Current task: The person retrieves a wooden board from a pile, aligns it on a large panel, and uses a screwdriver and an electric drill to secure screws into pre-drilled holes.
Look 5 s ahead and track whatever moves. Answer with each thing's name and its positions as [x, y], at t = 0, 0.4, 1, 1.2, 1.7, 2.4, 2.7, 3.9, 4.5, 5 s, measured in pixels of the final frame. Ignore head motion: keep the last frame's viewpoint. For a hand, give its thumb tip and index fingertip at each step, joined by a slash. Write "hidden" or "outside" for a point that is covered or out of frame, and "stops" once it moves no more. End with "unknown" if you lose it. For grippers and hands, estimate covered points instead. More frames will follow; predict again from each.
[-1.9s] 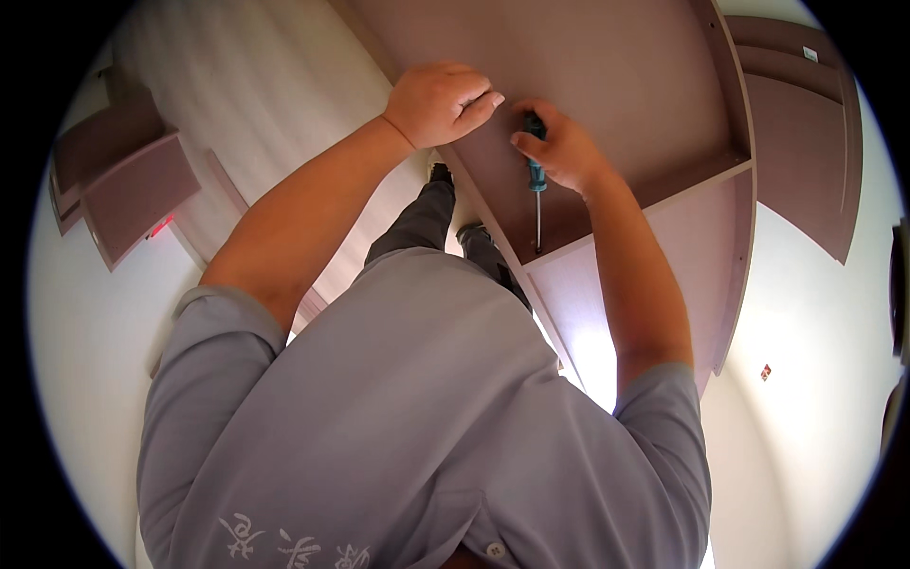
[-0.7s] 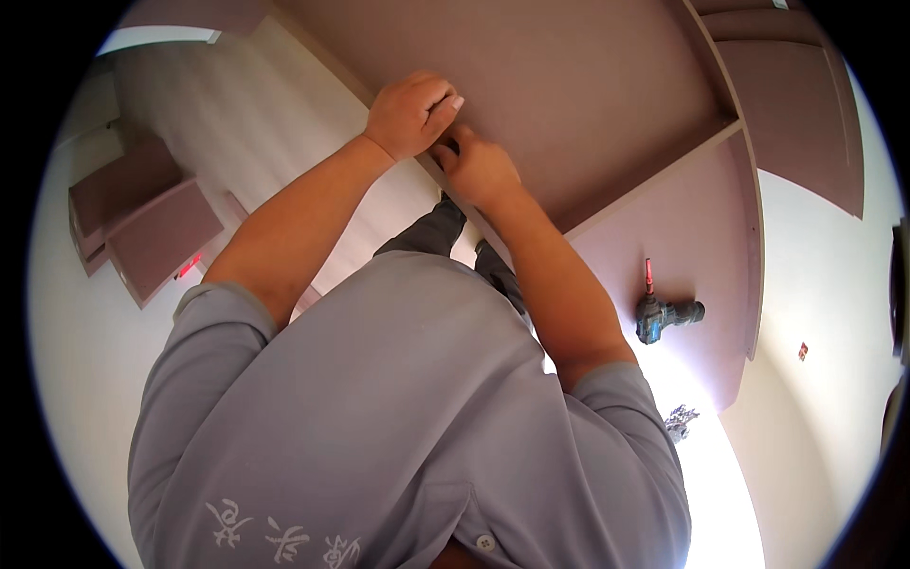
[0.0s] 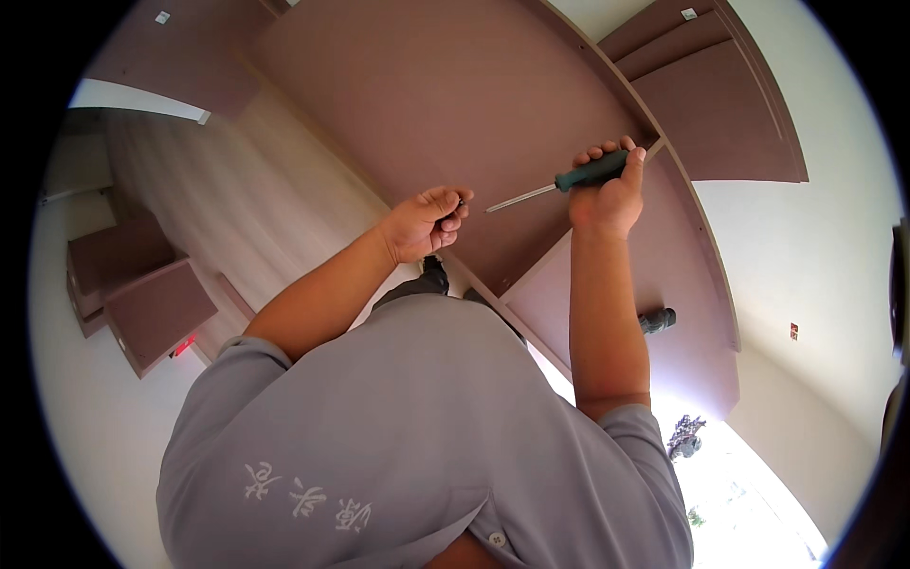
green-handled screwdriver: [569, 179] [565, 188] [568, 185] [562, 192] [484, 222] [475, 234] [469, 235] [444, 237] [599, 300] [622, 344]
handful of small black screws: [454, 213] [478, 234] hidden hidden hidden hidden hidden hidden [442, 236] [538, 270]
left hand: [453, 189]/[466, 200] [485, 209]/[494, 216] [497, 211]/[500, 206] [525, 246]/[521, 243] [426, 168]/[423, 165] [408, 144]/[408, 142] [407, 146]/[406, 144] [405, 143]/[404, 141] [446, 216]/[457, 215] [553, 255]/[564, 271]
right hand: [638, 152]/[621, 141] [637, 163]/[622, 153] [615, 159]/[609, 152] [578, 157]/[582, 141] [470, 207]/[458, 180] [451, 203]/[449, 198] [429, 204]/[434, 207] [429, 203]/[434, 217] [621, 281]/[620, 277] [652, 370]/[651, 354]

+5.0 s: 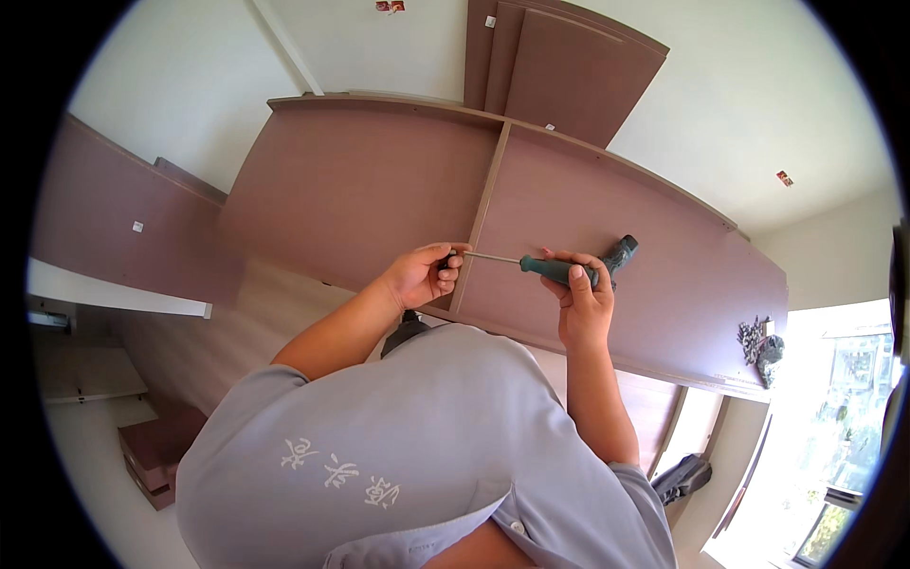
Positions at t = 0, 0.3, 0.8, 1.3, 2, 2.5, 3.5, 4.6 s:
green-handled screwdriver: [535, 265] [480, 237] [436, 226] [474, 178] [465, 145] [460, 150] [458, 146] [438, 193]
handful of small black screws: [445, 262] [404, 228] [413, 189] hidden hidden hidden hidden hidden
left hand: [447, 244]/[466, 251] [409, 216]/[426, 220] [420, 171]/[428, 185] [509, 146]/[507, 164] [438, 133]/[441, 140] [431, 150]/[429, 158] [431, 151]/[433, 142] [422, 173]/[420, 175]
right hand: [579, 266]/[573, 257] [524, 238]/[520, 234] [435, 242]/[446, 237] [471, 177]/[467, 180] [472, 145]/[466, 148] [464, 144]/[460, 150] [495, 140]/[476, 139] [437, 199]/[443, 196]

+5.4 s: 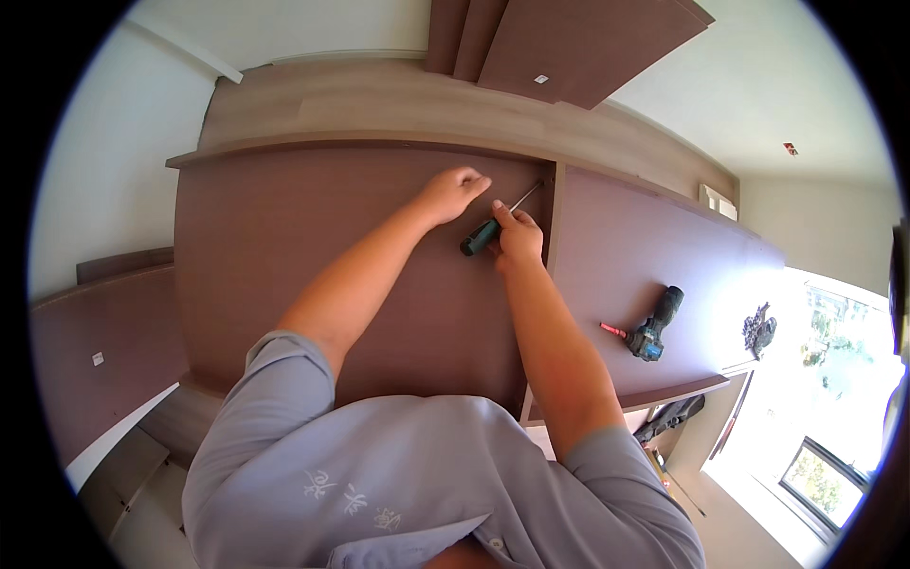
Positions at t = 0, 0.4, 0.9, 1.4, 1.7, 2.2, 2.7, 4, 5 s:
green-handled screwdriver: [493, 225] [476, 205] [482, 187] [479, 186] [471, 252] [643, 422] [624, 486] [699, 431] [744, 342]
left hand: [488, 187]/[480, 185] [451, 220]/[448, 214] [450, 186]/[449, 186] [445, 196]/[461, 184] [391, 270]/[391, 267] [457, 270]/[452, 269] [673, 400]/[670, 400] [735, 313]/[730, 312] [674, 401]/[684, 388]
right hand: [494, 202]/[496, 209] [492, 184]/[495, 195] [499, 169]/[495, 183] [529, 173]/[503, 174] [463, 223]/[459, 235] [629, 422]/[630, 413] [619, 487]/[622, 479] [697, 434]/[698, 428] [734, 344]/[738, 330]

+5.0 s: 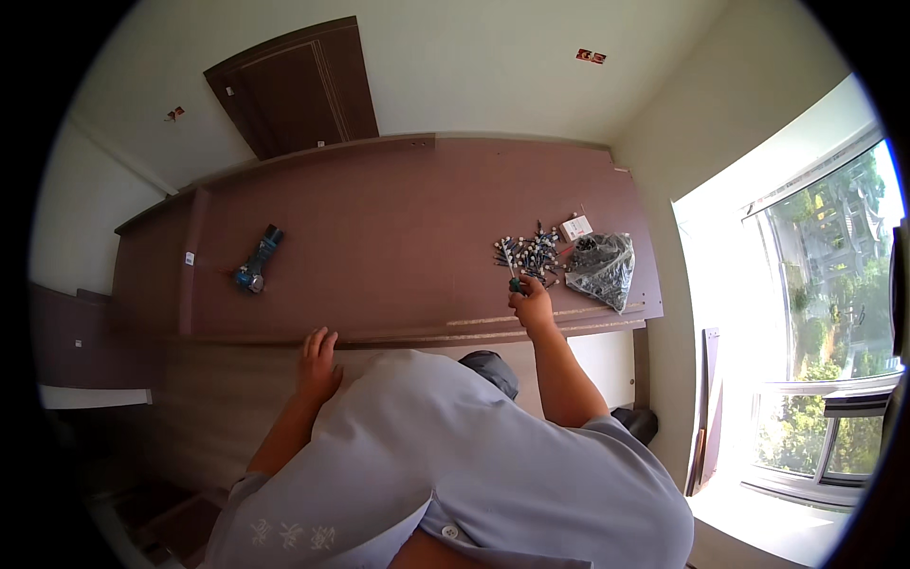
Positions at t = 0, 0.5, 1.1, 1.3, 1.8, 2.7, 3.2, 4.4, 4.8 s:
green-handled screwdriver: [515, 282] [588, 209] [580, 205] [591, 215] stops
blue and black cordless drill: [256, 265] [256, 265] [256, 265] [256, 265] [256, 265] [434, 214] [503, 209] [494, 210] [494, 210]
left hand: [340, 366]/[336, 343] [364, 363]/[348, 337] [375, 363]/[357, 336] [377, 359]/[364, 338] [322, 353]/[314, 344] [309, 360]/[304, 346] [293, 358]/[297, 347] [254, 442]/[251, 443] [185, 378]/[171, 369]
right hand: [511, 295]/[519, 275] [591, 223]/[588, 213] [580, 204]/[580, 194] [519, 194]/[514, 183] [332, 255]/[317, 240] [453, 237]/[453, 216] [520, 228]/[518, 207] [340, 352]/[340, 330] [302, 347]/[305, 333]

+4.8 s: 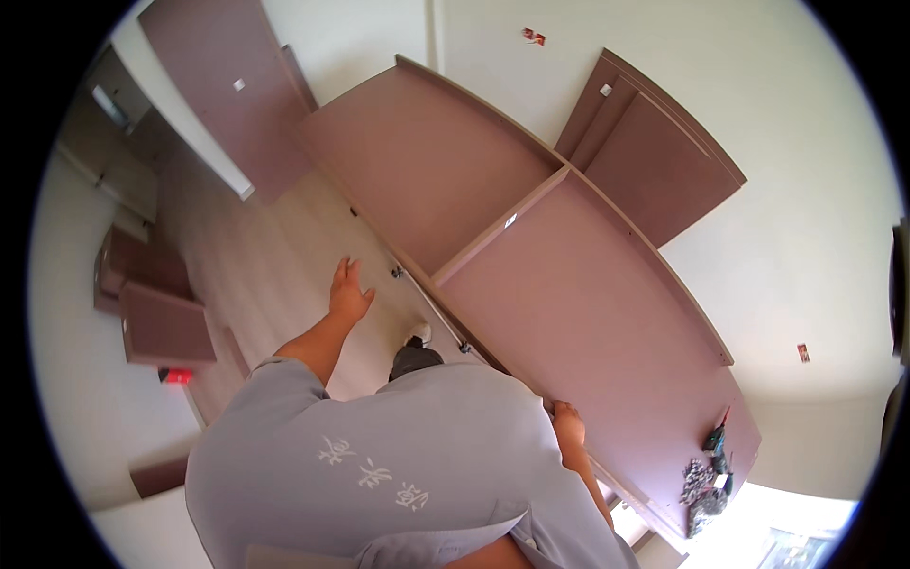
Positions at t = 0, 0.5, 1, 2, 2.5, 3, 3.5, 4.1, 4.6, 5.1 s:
large brown panel with rails and divider: [509, 238] [508, 238] [474, 259] [417, 244] [528, 165] [545, 164] [614, 219] [603, 230] [590, 214] [574, 242]
left hand: [368, 294]/[361, 268] [376, 242]/[380, 240] [338, 270]/[341, 266] [254, 198]/[268, 165] outside outside/[496, 11] [609, 70]/[607, 51] [602, 31]/[591, 32] [634, 56]/[618, 61] [629, 110]/[611, 114]
right hand: [541, 415]/[552, 405] [495, 370]/[500, 366] [457, 399]/[464, 391] [459, 407]/[491, 417] [726, 169]/[730, 210] [737, 163]/[742, 178] [769, 312]/[792, 305] [601, 389]/[586, 381] [555, 298]/[528, 303] [527, 312]/[501, 316]

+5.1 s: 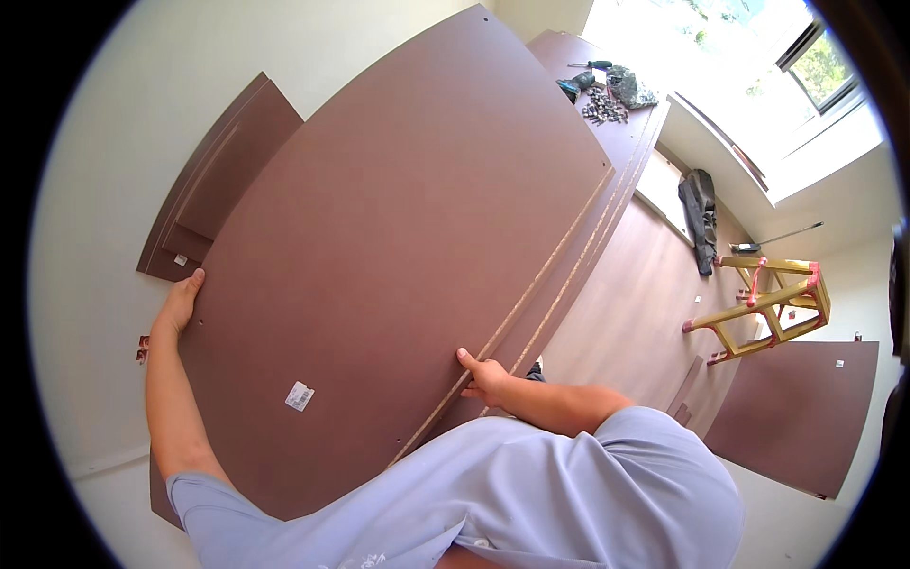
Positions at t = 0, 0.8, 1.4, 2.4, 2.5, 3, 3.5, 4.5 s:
large brown panel with rails and divider: [363, 299] [397, 313] [402, 317] [400, 301] stops
left hand: [200, 268]/[209, 283] [273, 291]/[277, 309] [289, 298]/[283, 316] [423, 364]/[387, 363] [424, 363]/[389, 363] [465, 365]/[434, 374] [530, 333]/[493, 344] [566, 173]/[584, 172]
right hand: [458, 349]/[462, 365] [506, 365]/[507, 376] [505, 369]/[510, 384] [616, 279]/[612, 283] [629, 269]/[624, 272] [620, 166]/[617, 162] [595, 133]/[591, 129] [598, 156]/[585, 152]

